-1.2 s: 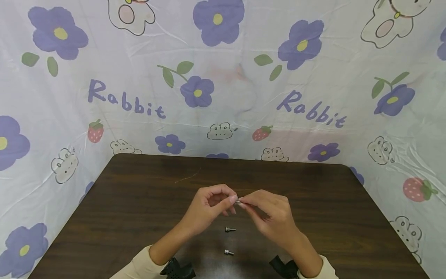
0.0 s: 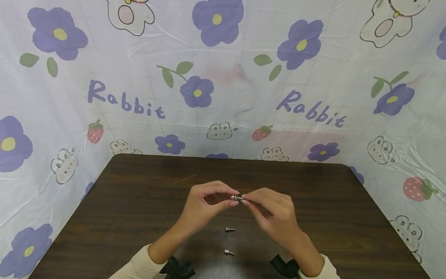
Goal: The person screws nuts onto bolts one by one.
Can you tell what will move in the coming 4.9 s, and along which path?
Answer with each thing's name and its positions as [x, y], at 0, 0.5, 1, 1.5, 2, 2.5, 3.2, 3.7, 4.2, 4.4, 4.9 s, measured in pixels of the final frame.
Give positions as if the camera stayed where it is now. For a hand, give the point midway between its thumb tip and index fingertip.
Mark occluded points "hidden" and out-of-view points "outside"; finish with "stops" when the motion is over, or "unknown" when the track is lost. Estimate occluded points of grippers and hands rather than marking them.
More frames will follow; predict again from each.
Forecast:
silver bolt with nut: [237, 198] [238, 200] [237, 199] [236, 200] [236, 199] [236, 198] [236, 196] [234, 196] [232, 204] [231, 207] [230, 214]
left hand: [239, 193] [237, 194] [239, 191] [238, 194] [237, 188] [238, 193] [238, 191] [234, 190] [234, 198] [232, 200] [232, 207]
right hand: [245, 195] [245, 196] [245, 196] [244, 196] [245, 196] [245, 195] [245, 194] [241, 194] [238, 200] [237, 202] [236, 208]

